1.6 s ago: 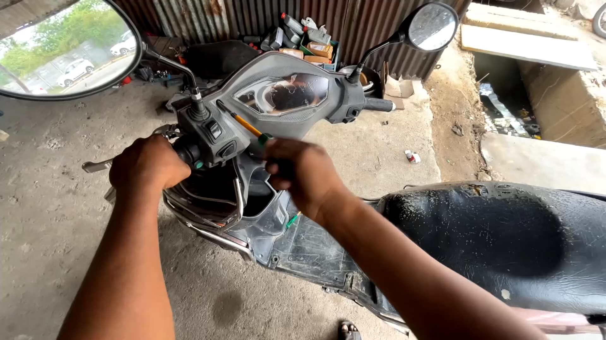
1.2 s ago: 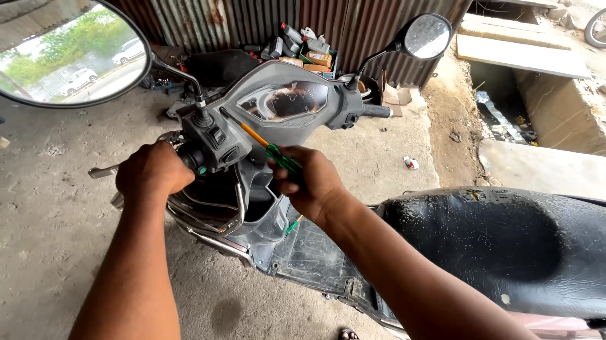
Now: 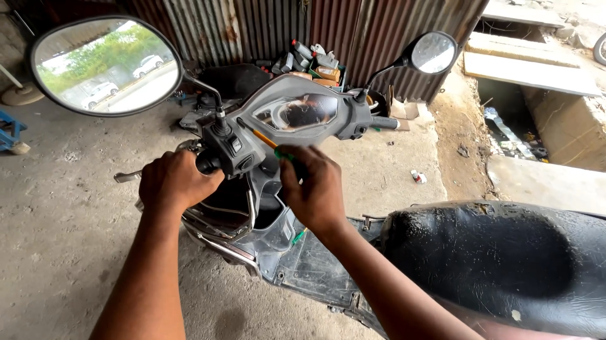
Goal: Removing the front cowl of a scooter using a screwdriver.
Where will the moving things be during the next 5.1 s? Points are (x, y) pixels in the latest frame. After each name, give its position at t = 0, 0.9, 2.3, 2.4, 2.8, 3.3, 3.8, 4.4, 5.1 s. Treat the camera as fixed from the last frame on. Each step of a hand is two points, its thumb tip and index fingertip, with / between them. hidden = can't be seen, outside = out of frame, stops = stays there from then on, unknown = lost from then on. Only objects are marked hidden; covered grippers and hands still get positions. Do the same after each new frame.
large green-handled screwdriver with orange shaft: (272, 144) (273, 146) (282, 150) (282, 149) (289, 147) (290, 153) (308, 166) (379, 145) (382, 137)
left hand: (221, 177)/(193, 182) (223, 175)/(194, 183) (244, 126)/(236, 108) (244, 128)/(239, 112) (243, 128)/(240, 109) (246, 129)/(240, 112) (245, 129)/(241, 116) (361, 113)/(354, 129) (357, 110)/(359, 122)
right hand: (284, 158)/(280, 151) (292, 165)/(284, 146) (285, 159)/(286, 154) (282, 150)/(282, 160) (279, 144)/(285, 153) (269, 141)/(277, 150) (290, 153)/(292, 157) (375, 148)/(368, 143) (382, 131)/(370, 126)

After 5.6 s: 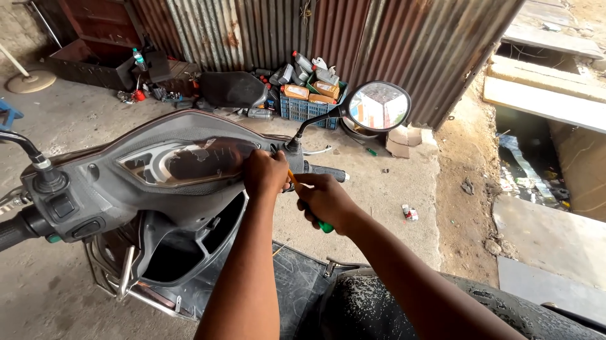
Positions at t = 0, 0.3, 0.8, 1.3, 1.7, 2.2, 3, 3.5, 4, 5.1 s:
left hand: (280, 152)/(283, 170) (280, 151)/(281, 169) (280, 151)/(283, 171) (284, 160)/(286, 174) (288, 159)/(287, 175) (290, 161)/(287, 176) (287, 158)/(288, 173) (285, 157)/(286, 175) (289, 158)/(288, 178) (295, 156)/(289, 176)
right hand: (298, 185)/(288, 179) (299, 181)/(286, 183) (306, 196)/(296, 194) (307, 194)/(302, 194) (305, 198)/(302, 198) (313, 199)/(304, 202) (310, 198)/(309, 192) (311, 195)/(302, 198) (312, 195)/(308, 193) (326, 192)/(313, 195)

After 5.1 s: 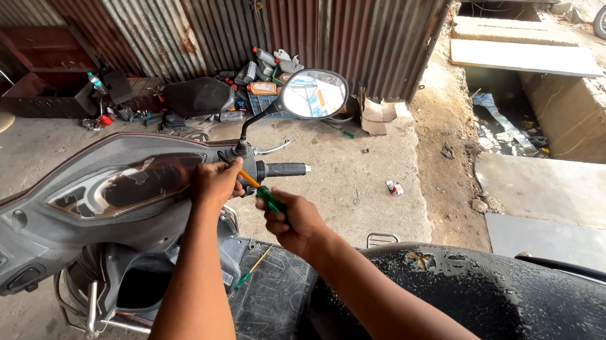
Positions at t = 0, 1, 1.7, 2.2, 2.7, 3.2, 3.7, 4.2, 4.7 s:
large green-handled screwdriver with orange shaft: (258, 187) (254, 187) (252, 183) (252, 188) (254, 187) (254, 187) (257, 188) (257, 188) (260, 204)
left hand: (241, 158)/(241, 179) (233, 157)/(238, 171) (235, 157)/(240, 167) (245, 161)/(243, 169) (248, 162)/(245, 171) (246, 164)/(249, 167) (246, 165)/(250, 167) (246, 165)/(249, 171) (229, 180)/(240, 185)
right hand: (277, 189)/(265, 194) (266, 204)/(258, 180) (269, 206)/(256, 178) (259, 211)/(257, 183) (281, 191)/(263, 196) (282, 186)/(261, 192) (283, 186)/(262, 192) (283, 185)/(262, 193) (277, 214)/(267, 207)

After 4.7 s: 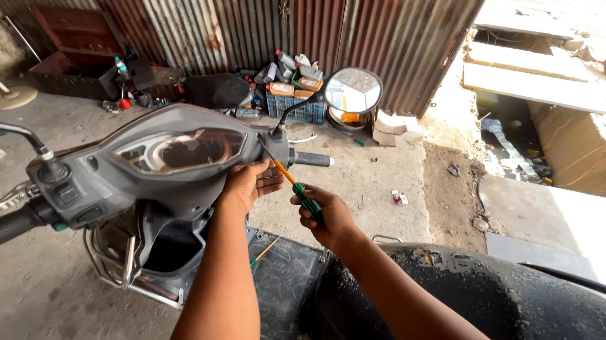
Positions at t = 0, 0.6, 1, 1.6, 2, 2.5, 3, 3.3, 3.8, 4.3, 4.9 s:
large green-handled screwdriver with orange shaft: (293, 182) (220, 265) (186, 285) (187, 267) (204, 282) (202, 293) (212, 292) (218, 289) (201, 272) (175, 253) (173, 246)
grey scooter handlebar assembly with mirrors: (178, 161) (195, 161) stops
left hand: (265, 159)/(274, 165) (157, 214)/(178, 215) (133, 229)/(148, 229) (158, 217)/(160, 220) (170, 228)/(170, 225) (146, 210)/(136, 196) (151, 224)/(148, 220) (151, 225)/(149, 222) (148, 226)/(156, 202) (148, 224)/(148, 195) (150, 225)/(149, 197)
right hand: (309, 192)/(297, 186) (235, 281)/(225, 261) (200, 304)/(192, 282) (207, 291)/(195, 265) (223, 299)/(212, 280) (221, 305)/(214, 296) (227, 306)/(223, 290) (231, 305)/(230, 285) (213, 286)/(212, 268) (186, 264)/(184, 245) (183, 256)/(184, 237)

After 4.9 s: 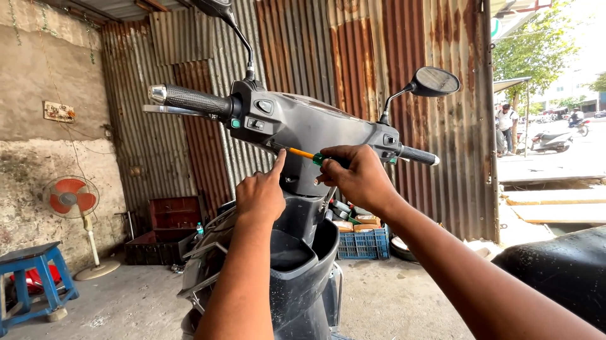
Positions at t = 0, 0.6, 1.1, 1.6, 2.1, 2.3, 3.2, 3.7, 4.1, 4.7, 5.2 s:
large green-handled screwdriver with orange shaft: (312, 157) (313, 150) (310, 134) (305, 136) (311, 136) (309, 132) (310, 130) (317, 134) (313, 133) (299, 131) (301, 125)
grey scooter handlebar assembly with mirrors: (319, 126) (319, 126) (319, 126) (319, 126) (319, 126) (319, 126) (319, 126) (311, 124) (308, 122) (298, 122) (303, 129)
left hand: (270, 192)/(280, 151) (269, 193)/(278, 150) (267, 192)/(276, 159) (273, 192)/(279, 164) (272, 193)/(269, 192) (271, 194)/(268, 196) (271, 190)/(269, 178) (227, 126)/(223, 95) (241, 133)/(223, 94) (237, 139)/(218, 99) (242, 137)/(222, 101)
right hand: (324, 160)/(321, 155) (325, 153)/(319, 148) (311, 129)/(323, 143) (311, 146)/(324, 139) (311, 140)/(332, 141) (315, 142)/(330, 136) (314, 128)/(324, 124) (317, 128)/(328, 136) (313, 135)/(325, 139) (300, 131)/(316, 123) (304, 131)/(322, 122)

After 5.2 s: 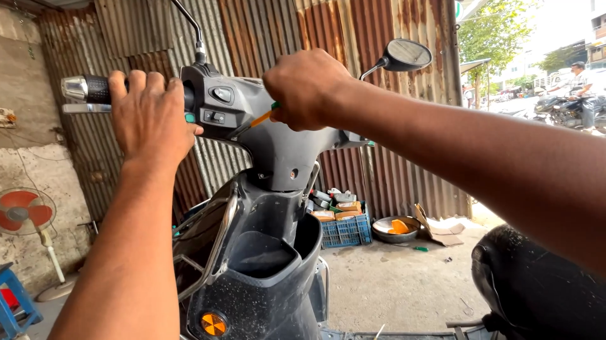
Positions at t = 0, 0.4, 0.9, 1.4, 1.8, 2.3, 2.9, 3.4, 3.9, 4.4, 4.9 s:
large green-handled screwdriver with orange shaft: (271, 112) (268, 123) (284, 120) (278, 115) (277, 117) (272, 118) (270, 114) (268, 109) (263, 117) (274, 116) (264, 110)
left hand: (201, 132)/(173, 88) (200, 133)/(165, 89) (198, 131)/(166, 85) (198, 130)/(166, 86) (198, 129)/(167, 85) (201, 131)/(171, 96) (201, 130)/(169, 91) (199, 126)/(170, 87) (198, 128)/(168, 88) (197, 136)/(177, 96) (225, 154)/(227, 150)
right hand: (274, 120)/(295, 107) (280, 132)/(280, 123) (302, 125)/(297, 117) (294, 117)/(290, 110) (280, 113)/(292, 119) (275, 116)/(294, 108) (275, 124)/(284, 113) (272, 78)/(289, 79) (281, 105)/(278, 95) (283, 105)/(286, 92) (277, 81)/(269, 76)

